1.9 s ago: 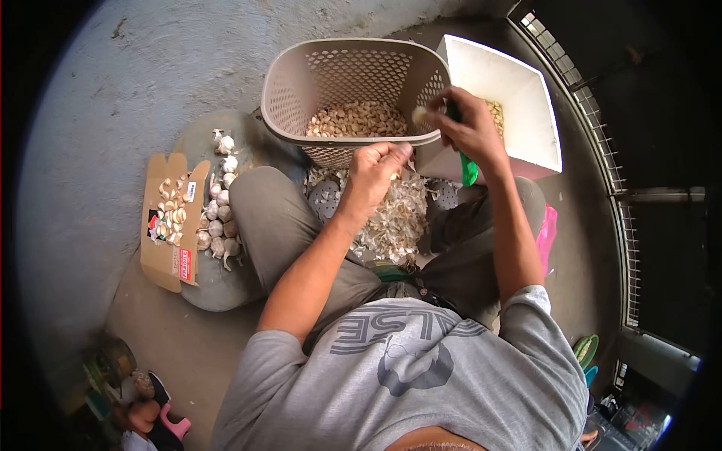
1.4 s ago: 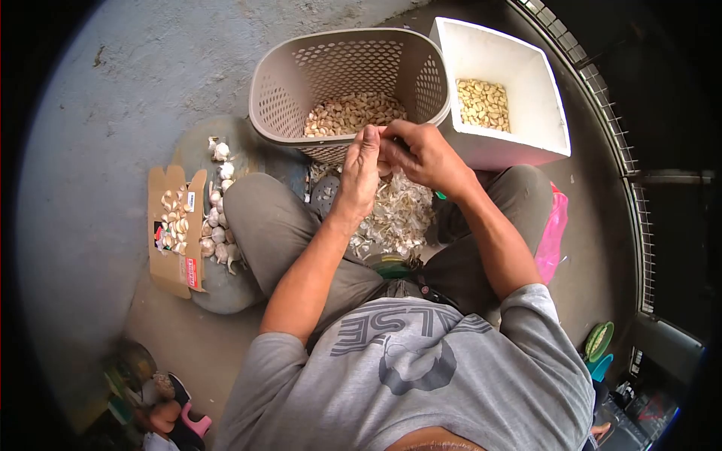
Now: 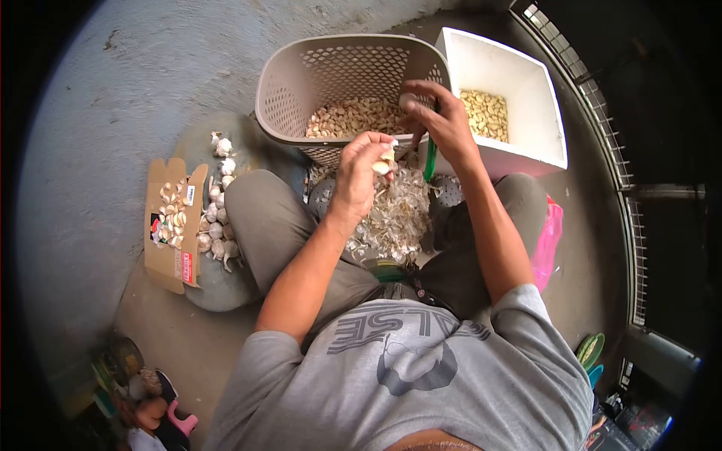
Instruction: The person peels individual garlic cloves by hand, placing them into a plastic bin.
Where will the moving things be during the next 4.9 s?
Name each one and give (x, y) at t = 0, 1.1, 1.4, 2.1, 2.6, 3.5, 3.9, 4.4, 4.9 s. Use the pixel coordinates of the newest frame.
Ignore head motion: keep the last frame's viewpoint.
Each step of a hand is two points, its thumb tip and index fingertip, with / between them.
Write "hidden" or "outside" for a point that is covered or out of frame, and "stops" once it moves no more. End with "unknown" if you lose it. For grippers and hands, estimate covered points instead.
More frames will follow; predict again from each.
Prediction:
green utility knife: (431, 156) (449, 195) (433, 195) (428, 194) (425, 193) hidden hidden hidden (450, 186)
garlic bulb: (385, 160) (380, 145) (377, 147) (384, 139) (384, 135) (373, 139) (385, 136) (385, 132) (377, 132)
left hand: (383, 142)/(392, 142) (366, 123)/(377, 134) (363, 124)/(380, 140) (372, 126)/(392, 132) (377, 131)/(385, 128) (360, 125)/(377, 132) (373, 124)/(382, 129) (371, 127)/(372, 132) (359, 122)/(371, 128)
right hand: (408, 101)/(406, 91) (387, 155)/(394, 151) (378, 140)/(388, 147) (382, 146)/(388, 131) (386, 124)/(394, 134) (379, 149)/(385, 144) (397, 123)/(403, 121) (386, 149)/(400, 147) (390, 142)/(390, 129)

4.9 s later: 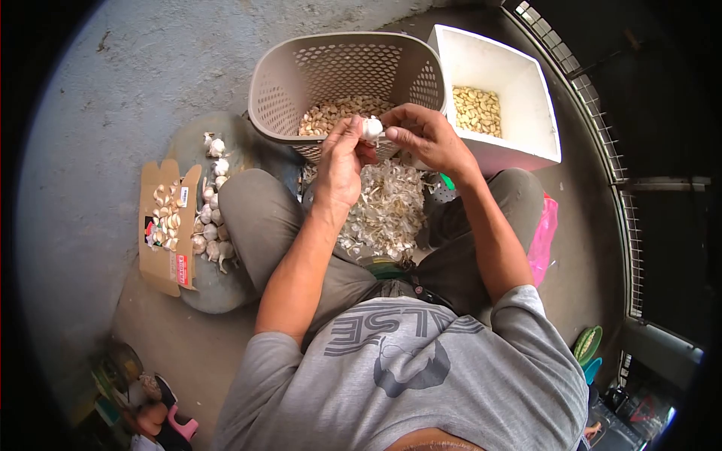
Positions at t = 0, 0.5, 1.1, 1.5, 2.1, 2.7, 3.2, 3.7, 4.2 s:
green utility knife: (446, 180) (404, 163) (402, 144) (393, 130) (399, 137) (400, 136) (407, 173) (427, 160) (425, 154)
garlic bulb: (371, 129) (381, 139) (362, 125) (368, 125) (374, 128) (377, 128) (371, 127) (382, 131) (373, 143)
left hand: (353, 119)/(365, 124) (366, 130)/(384, 137) (340, 119)/(362, 126) (351, 121)/(365, 122) (358, 120)/(371, 121) (366, 119)/(378, 122) (368, 122)/(370, 119) (374, 127)/(383, 122) (361, 127)/(375, 129)
right hand: (384, 138)/(384, 125) (440, 87)/(406, 94) (393, 118)/(394, 109) (395, 139)/(389, 122) (401, 146)/(394, 127) (401, 147)/(395, 128) (382, 135)/(376, 129) (395, 122)/(389, 121) (406, 110)/(401, 117)

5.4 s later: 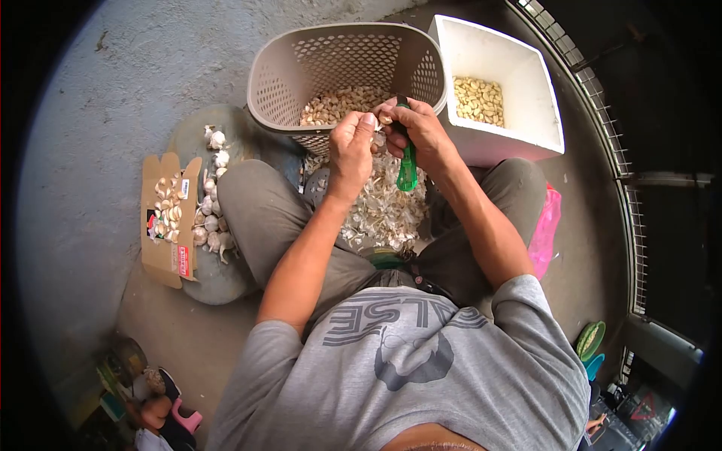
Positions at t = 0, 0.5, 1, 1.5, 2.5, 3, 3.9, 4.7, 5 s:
green utility knife: (407, 153) (401, 149) (419, 141) (406, 101) (427, 170) (418, 164) (399, 121) (382, 113) (404, 141)
garlic clove: (385, 118) (381, 109) (387, 91) (394, 80) hidden hidden hidden hidden hidden
left hand: (371, 115)/(378, 129) (376, 117)/(381, 127) (362, 107)/(370, 115) (358, 106)/(374, 115) (364, 101)/(377, 106) (364, 109)/(374, 103) (365, 111)/(374, 108) (356, 104)/(366, 119) (354, 101)/(368, 105)
right hand: (387, 108)/(382, 113) (382, 107)/(379, 110) (392, 100)/(395, 83) (387, 101)/(390, 82) (375, 131)/(381, 140) (381, 117)/(386, 120) (376, 119)/(381, 111) (363, 106)/(382, 111) (369, 102)/(377, 106)

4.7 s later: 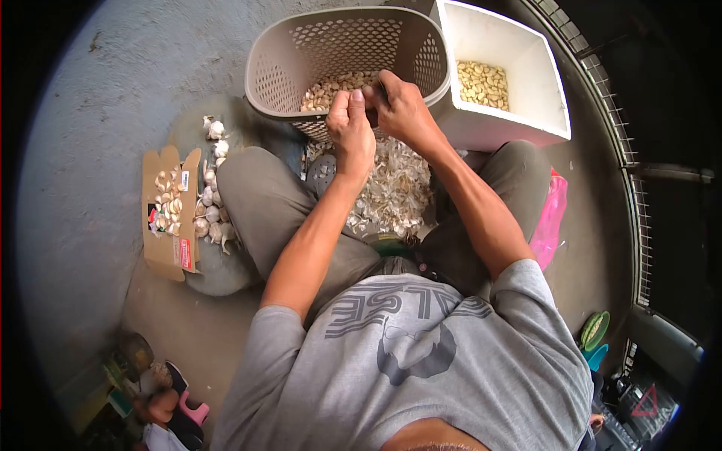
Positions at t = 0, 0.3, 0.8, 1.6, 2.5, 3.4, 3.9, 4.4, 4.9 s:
green utility knife: (382, 96) (406, 125) (413, 123) (420, 141) (442, 104) (426, 89) (420, 81) (448, 84) (431, 92)
garlic bulb: (363, 99) (366, 95) (375, 92) (381, 103) (386, 56) (395, 42) (383, 44) (413, 50) (390, 60)
left hand: (355, 88)/(367, 102) (354, 85)/(368, 88) (369, 96)/(367, 86) (372, 100)/(373, 92) (378, 44)/(378, 50) (394, 23)/(389, 38) (360, 18)/(374, 26) (410, 68)/(407, 66) (401, 64)/(399, 59)
right hand: (363, 90)/(382, 94) (369, 85)/(378, 89) (385, 86)/(377, 85) (386, 95)/(383, 92) (398, 55)/(399, 53) (395, 40)/(402, 48) (390, 38)/(394, 44) (415, 46)/(413, 45) (392, 55)/(394, 59)

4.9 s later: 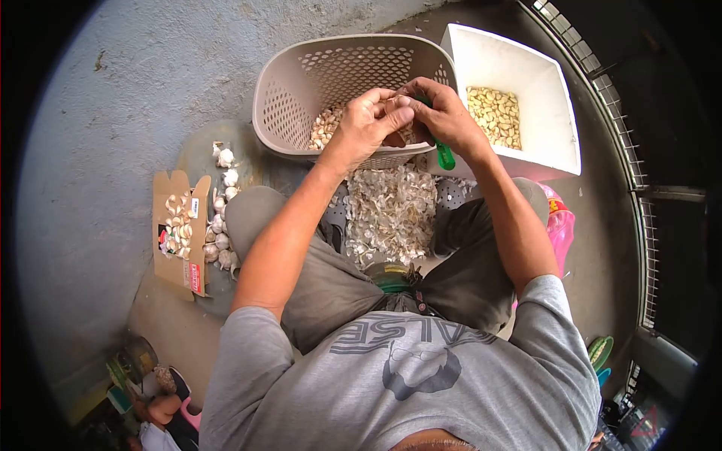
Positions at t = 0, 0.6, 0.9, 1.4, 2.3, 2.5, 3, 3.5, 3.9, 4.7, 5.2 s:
green utility knife: (439, 141) (433, 144) (433, 140) (433, 135) (430, 130) (434, 123) (428, 133) (431, 137) (443, 133) (414, 113) (437, 139)
garlic bulb: (398, 105) (399, 104) (402, 95) (395, 91) (395, 97) (397, 94) (392, 91) (395, 97) (406, 99) (391, 112) (402, 110)
left hand: (409, 112)/(407, 104) (394, 101)/(398, 107) (394, 95)/(403, 96) (388, 93)/(392, 102) (385, 94)/(389, 101) (384, 90)/(390, 98) (383, 94)/(387, 98) (390, 91)/(392, 101) (405, 111)/(403, 117) (386, 109)/(392, 90) (402, 108)/(406, 113)
right hand: (400, 100)/(402, 103) (402, 91)/(402, 95) (408, 80)/(402, 87) (399, 91)/(392, 87) (397, 102)/(399, 93) (401, 100)/(400, 90) (390, 97)/(392, 98) (388, 99)/(390, 87) (404, 102)/(407, 95) (394, 122)/(390, 108) (401, 117)/(400, 101)

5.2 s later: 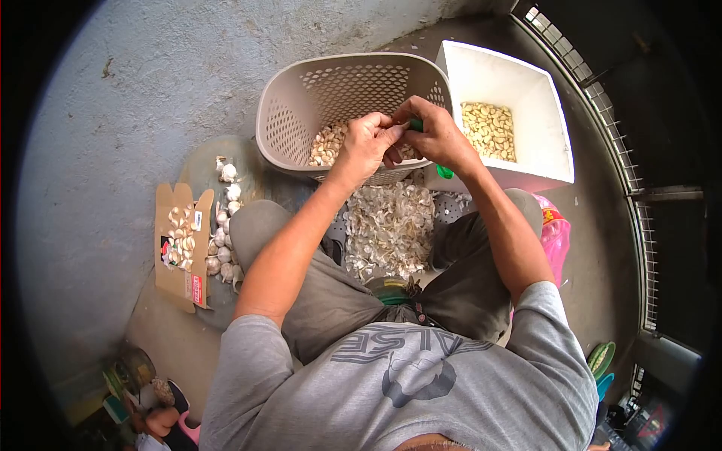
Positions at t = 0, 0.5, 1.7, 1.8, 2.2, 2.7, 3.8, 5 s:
green utility knife: (433, 154) (455, 154) (392, 152) (411, 139) (470, 158) (485, 261) (524, 283) (572, 164)
pink plastic bag: (555, 237) (555, 237) (555, 237) (555, 237) (555, 237) (555, 237) (555, 237) (533, 262)
left hand: (400, 125)/(403, 130) (394, 120)/(400, 138) (379, 134)/(383, 116) (383, 152)/(391, 138) (404, 156)/(402, 145) (474, 279)/(471, 275) (521, 293)/(525, 260) (527, 293)/(524, 286)
right hand: (398, 134)/(398, 119) (411, 148)/(403, 128) (398, 163)/(394, 157) (403, 150)/(399, 141) (452, 102)/(441, 92) (482, 250)/(475, 232) (537, 264)/(529, 254) (570, 151)/(576, 153)

